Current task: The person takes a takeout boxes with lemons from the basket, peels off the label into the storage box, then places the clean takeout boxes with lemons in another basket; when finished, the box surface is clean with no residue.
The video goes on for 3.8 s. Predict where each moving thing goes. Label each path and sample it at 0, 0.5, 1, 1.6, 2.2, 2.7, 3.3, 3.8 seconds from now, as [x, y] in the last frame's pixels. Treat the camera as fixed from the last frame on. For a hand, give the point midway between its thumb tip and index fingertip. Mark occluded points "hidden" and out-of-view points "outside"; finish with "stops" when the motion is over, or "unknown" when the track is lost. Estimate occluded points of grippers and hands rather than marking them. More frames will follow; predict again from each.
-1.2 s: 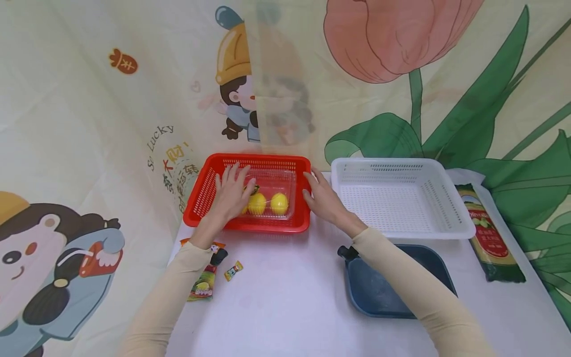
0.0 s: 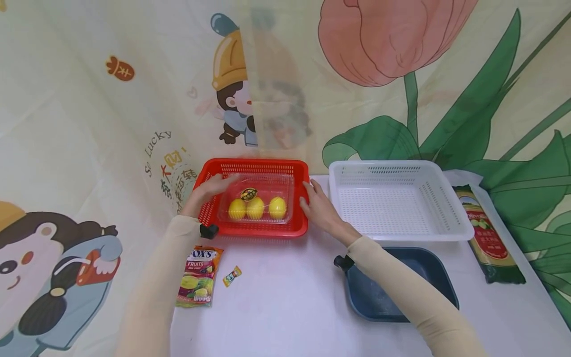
clear plastic takeout box with lemons: [256, 199] [256, 199] [259, 197] [258, 196] [260, 196] [261, 195] [255, 186] [250, 187]
round black and gold label sticker: [249, 194] [249, 194] [250, 193] [249, 194] [252, 192] [252, 192] [244, 183] [237, 183]
left hand: [231, 176] [234, 179] [235, 180] [235, 181] [239, 178] [237, 176] [229, 169] [223, 165]

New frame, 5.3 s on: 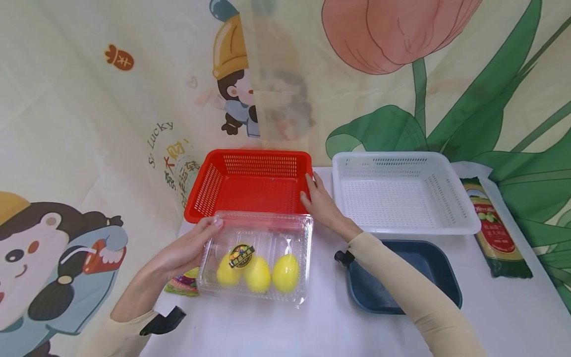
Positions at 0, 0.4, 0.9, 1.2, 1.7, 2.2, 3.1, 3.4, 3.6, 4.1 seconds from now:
clear plastic takeout box with lemons: [257, 257] [264, 279] [272, 289] stops
round black and gold label sticker: [241, 256] [250, 278] [259, 289] [263, 290] [263, 289] [263, 288] [263, 288] [259, 292] stops
left hand: [222, 223] [227, 243] [235, 254] [239, 256] [240, 256] [240, 259] stops
right hand: [303, 183] [303, 182] [303, 182] [302, 183] [302, 183] [297, 183] [253, 275] [258, 293] stops

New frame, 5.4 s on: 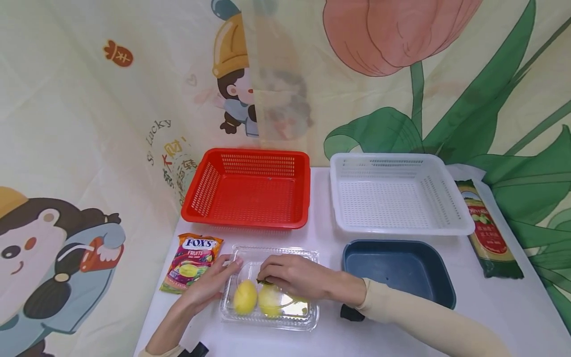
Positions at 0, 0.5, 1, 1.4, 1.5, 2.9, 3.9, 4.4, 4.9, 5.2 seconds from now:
round black and gold label sticker: [264, 282] [305, 256] [357, 253] [368, 270] stops
right hand: [262, 285] [303, 258] [355, 253] [364, 269] [364, 271] [366, 263] [392, 191] [432, 176] [447, 181] [444, 184]

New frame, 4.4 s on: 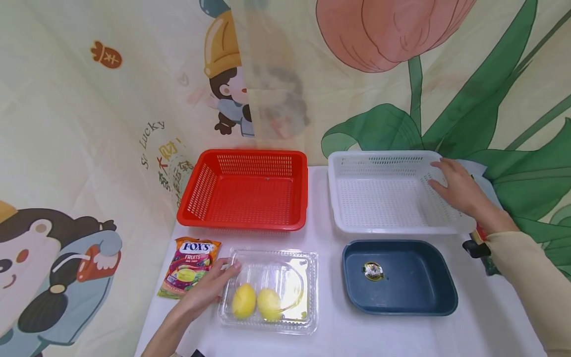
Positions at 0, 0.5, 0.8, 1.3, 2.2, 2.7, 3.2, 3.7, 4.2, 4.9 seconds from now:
clear plastic takeout box with lemons: [269, 291] [270, 291] [269, 291] [270, 292] [271, 291] [266, 280] [297, 239] [341, 201] [380, 172] [394, 176]
left hand: [236, 262] [236, 262] [235, 263] [236, 262] [235, 260] [231, 245] [259, 199] [301, 166] [338, 146] [354, 157]
right hand: [431, 173] [448, 178] [444, 181] stops

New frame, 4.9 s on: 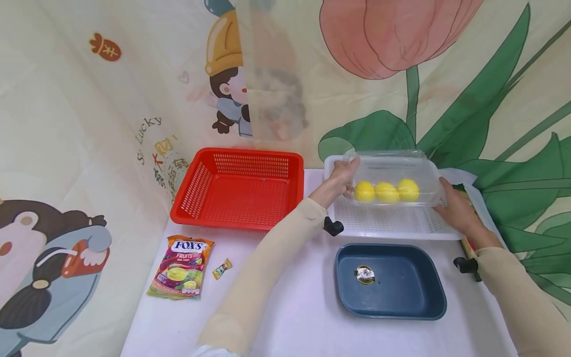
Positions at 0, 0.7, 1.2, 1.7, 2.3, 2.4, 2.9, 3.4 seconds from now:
clear plastic takeout box with lemons: [389, 180] [384, 187] [382, 191] stops
left hand: [351, 161] [351, 167] [346, 173] [347, 174] [346, 174] [346, 175] [347, 172] [352, 162]

